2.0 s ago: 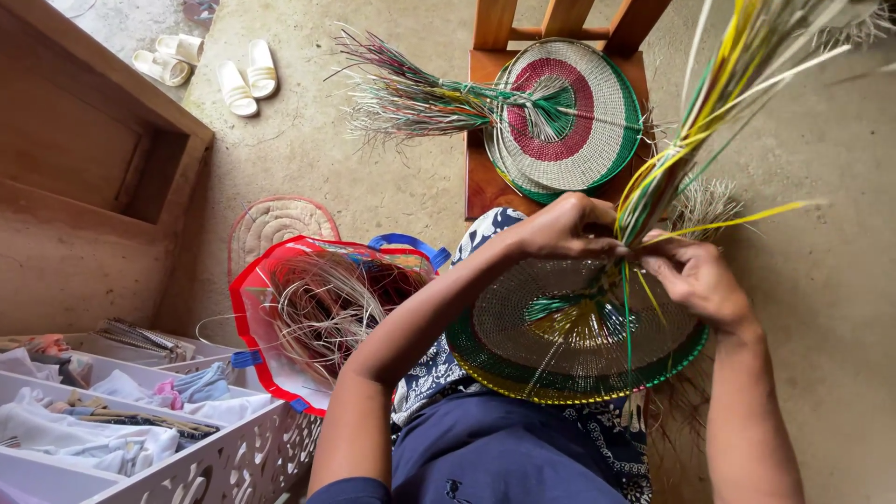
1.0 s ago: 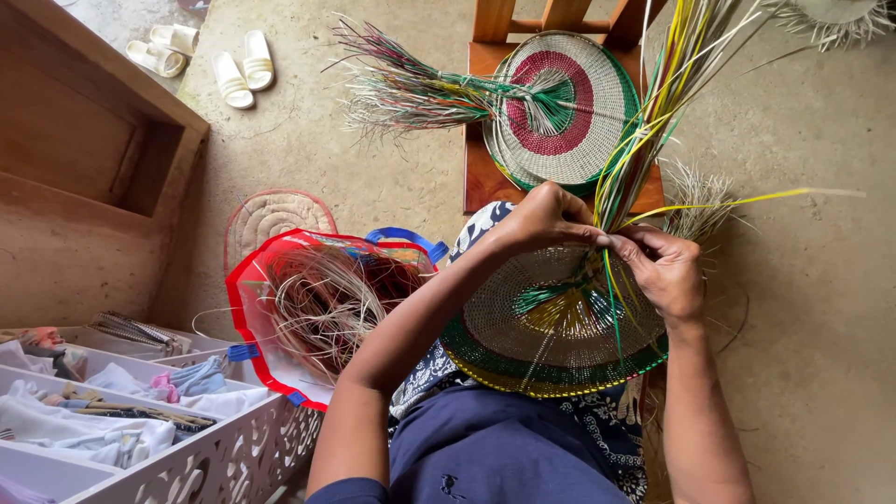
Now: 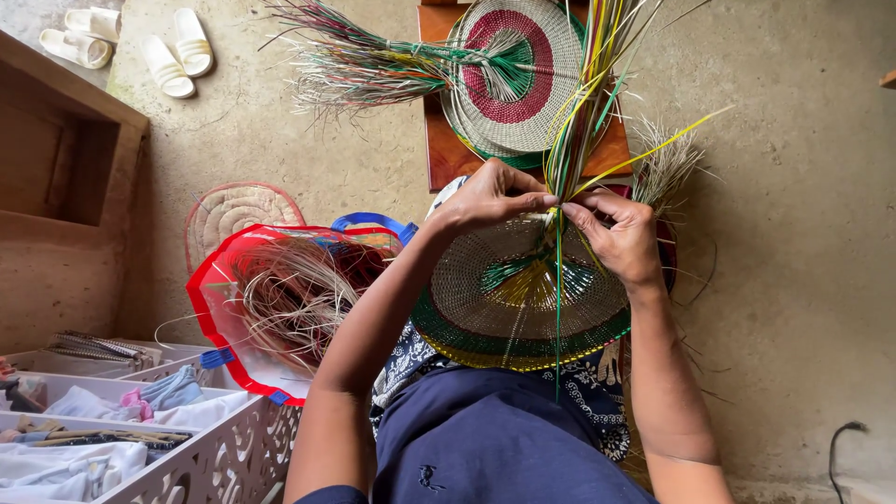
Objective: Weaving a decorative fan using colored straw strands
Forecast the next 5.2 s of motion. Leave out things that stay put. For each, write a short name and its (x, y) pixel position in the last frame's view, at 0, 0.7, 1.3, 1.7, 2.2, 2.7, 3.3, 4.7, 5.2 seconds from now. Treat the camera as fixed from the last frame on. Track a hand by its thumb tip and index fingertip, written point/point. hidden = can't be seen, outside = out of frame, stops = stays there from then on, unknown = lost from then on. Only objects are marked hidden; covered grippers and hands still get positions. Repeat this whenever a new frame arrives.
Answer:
woven straw fan with green and yellow rim: (542, 263) (542, 260) (547, 267) (547, 268) (545, 266) (547, 267) (579, 277) (565, 273) (549, 272)
left hand: (545, 207)/(546, 206) (559, 202)/(556, 199) (561, 215)/(562, 211) (569, 214)/(567, 212) (572, 207)/(564, 212) (577, 215)/(566, 209) (612, 219)/(595, 219) (580, 216)/(558, 218) (549, 222)/(535, 215)
right hand: (562, 207)/(565, 216) (580, 223)/(577, 225) (598, 204)/(581, 188) (658, 189)/(635, 161) (561, 258)/(561, 258) (588, 254)/(591, 254) (684, 204)/(663, 199) (581, 254)/(582, 241) (572, 215)/(543, 206)

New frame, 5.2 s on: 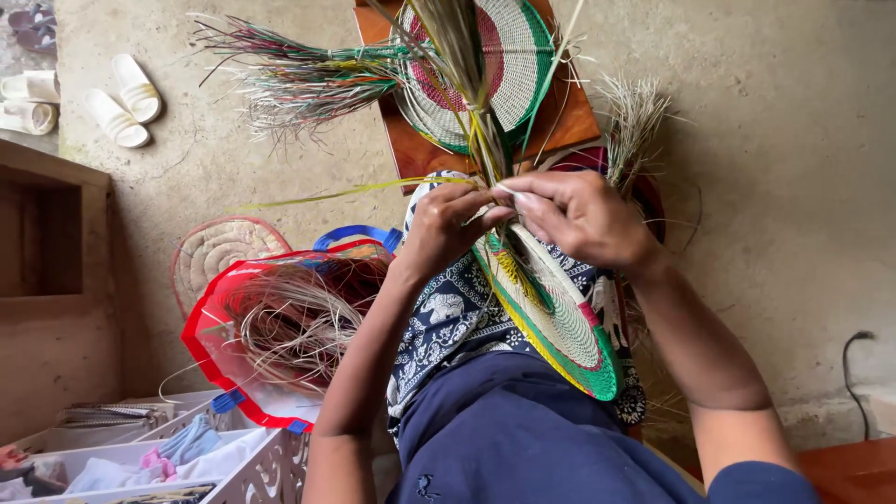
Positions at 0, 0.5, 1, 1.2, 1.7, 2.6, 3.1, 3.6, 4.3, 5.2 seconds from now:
woven straw fan with green and yellow rim: (515, 260) (487, 258) (446, 241) (455, 243) (464, 260) (493, 253) (489, 254) (499, 248) (516, 251) (522, 251)
left hand: (507, 209)/(493, 205) (458, 206)/(443, 224) (419, 173)/(409, 198) (437, 187)/(422, 209) (429, 229)/(420, 234) (486, 203)/(486, 190) (484, 191)/(483, 182) (500, 192)/(494, 184) (525, 192)/(516, 186) (505, 192)/(507, 186)
right hand: (522, 201)/(494, 197) (470, 188)/(472, 184) (462, 210)/(459, 199) (481, 197)/(465, 197) (471, 211)/(470, 189) (520, 129)/(504, 126) (473, 214)/(471, 225) (537, 168)/(539, 182) (585, 143)/(560, 137) (546, 147)/(547, 155)

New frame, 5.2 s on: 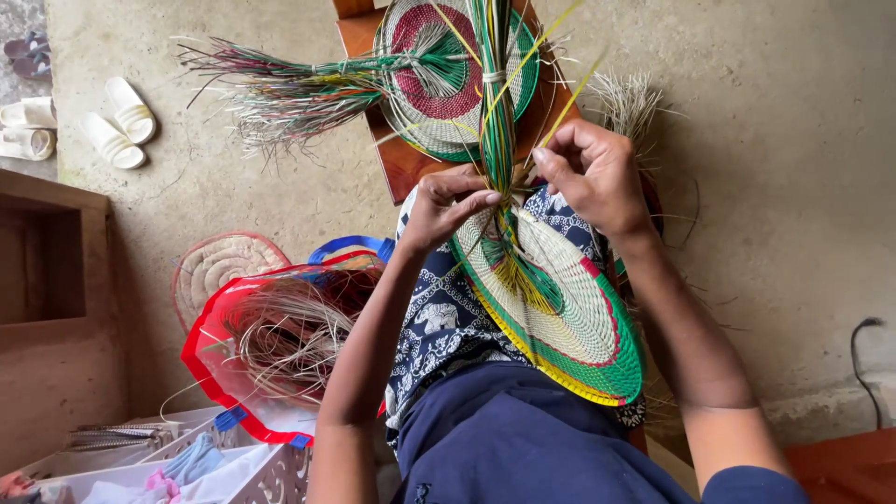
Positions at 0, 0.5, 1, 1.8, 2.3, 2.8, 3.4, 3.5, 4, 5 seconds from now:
woven straw fan with green and yellow rim: (518, 260) (515, 264) (516, 264) (514, 264) (514, 264) (515, 268) (515, 260) (515, 261) (519, 268) (497, 263)
left hand: (499, 202)/(501, 195) (498, 207)/(489, 217) (496, 205)/(487, 215) (497, 206)/(483, 220) (497, 204)/(483, 218) (497, 207)/(487, 218) (504, 200)/(481, 217) (509, 204)/(478, 216) (516, 213)/(482, 221) (462, 205)/(445, 227)
right hand: (536, 155)/(539, 163) (533, 160)/(517, 159) (523, 156)/(516, 149) (522, 159)/(522, 153) (532, 160)/(513, 146) (516, 153)/(506, 150) (485, 298)/(485, 304) (479, 290)/(492, 291) (536, 201)/(529, 206) (472, 190)/(473, 185)

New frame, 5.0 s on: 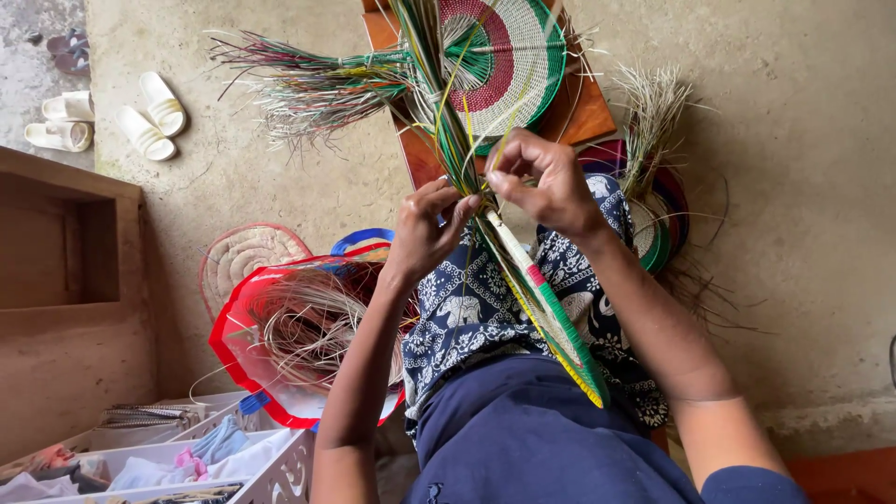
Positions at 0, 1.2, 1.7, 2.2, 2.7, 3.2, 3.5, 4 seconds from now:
woven straw fan with green and yellow rim: (510, 258) (473, 260) (479, 246) (489, 245) (487, 246) (491, 252) (489, 253) (480, 258)
left hand: (475, 198)/(458, 221) (457, 209)/(418, 232) (473, 182)/(463, 182) (483, 183)/(472, 190) (483, 184)/(481, 185) (491, 195)/(483, 189) (488, 190)/(474, 197) (477, 193)/(471, 202)
right hand: (486, 183)/(487, 178) (500, 184)/(487, 184) (506, 205)/(512, 177) (513, 134)/(510, 126) (510, 143)/(511, 152) (505, 185)/(511, 198) (609, 209)/(592, 229) (766, 449)/(748, 472)

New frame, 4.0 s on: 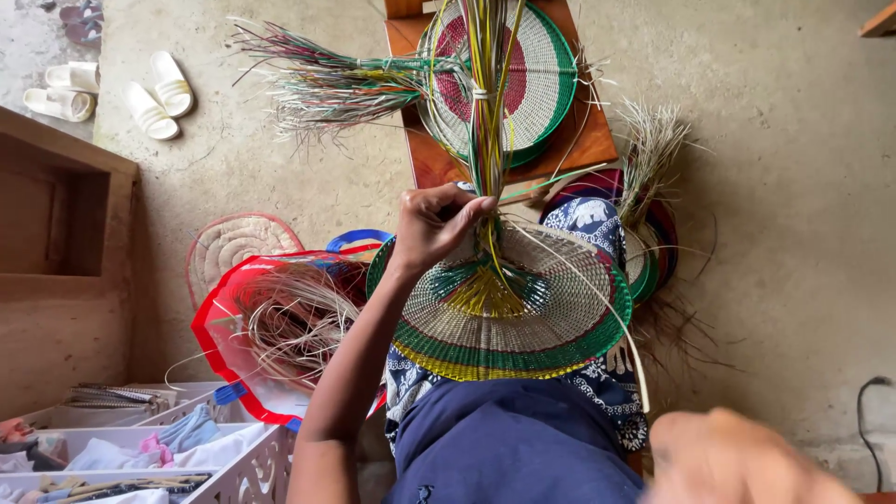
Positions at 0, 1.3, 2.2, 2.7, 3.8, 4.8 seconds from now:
woven straw fan with green and yellow rim: (487, 269) (493, 275) (570, 272) (554, 262) (539, 254) (516, 273)
left hand: (491, 205)/(484, 214) (499, 217)/(488, 213) (578, 221)/(570, 223) (557, 214)/(553, 211) (525, 204)/(516, 202) (471, 222)/(459, 227)
right hand: (767, 474)/(749, 496) (520, 231)/(536, 232) (624, 126)/(624, 129) (560, 133)/(576, 137) (549, 189)/(541, 198) (482, 220)/(479, 230)

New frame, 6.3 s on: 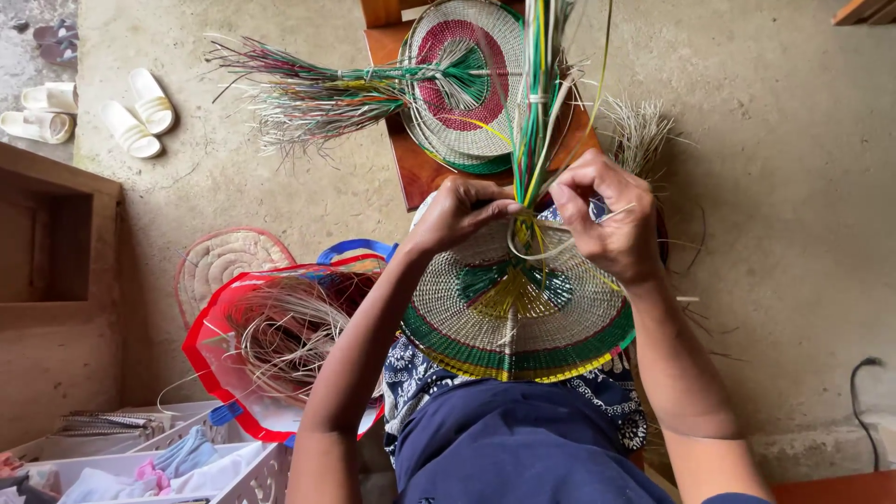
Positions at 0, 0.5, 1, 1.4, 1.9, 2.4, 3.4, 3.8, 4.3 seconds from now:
left hand: (511, 211)/(519, 204) (514, 216)/(517, 206) (520, 224)/(524, 217) (523, 235)/(524, 217) (510, 220)/(508, 217) (509, 221)/(507, 217) (511, 224)/(502, 225) (519, 235)/(510, 225) (540, 208)/(531, 202)
right hand: (542, 197)/(545, 199) (496, 256)/(493, 251) (559, 220)/(563, 228) (553, 202)/(526, 203) (566, 183)/(555, 202) (554, 195)/(551, 208) (546, 217)/(549, 226) (556, 214)/(535, 226) (548, 261)/(569, 265)

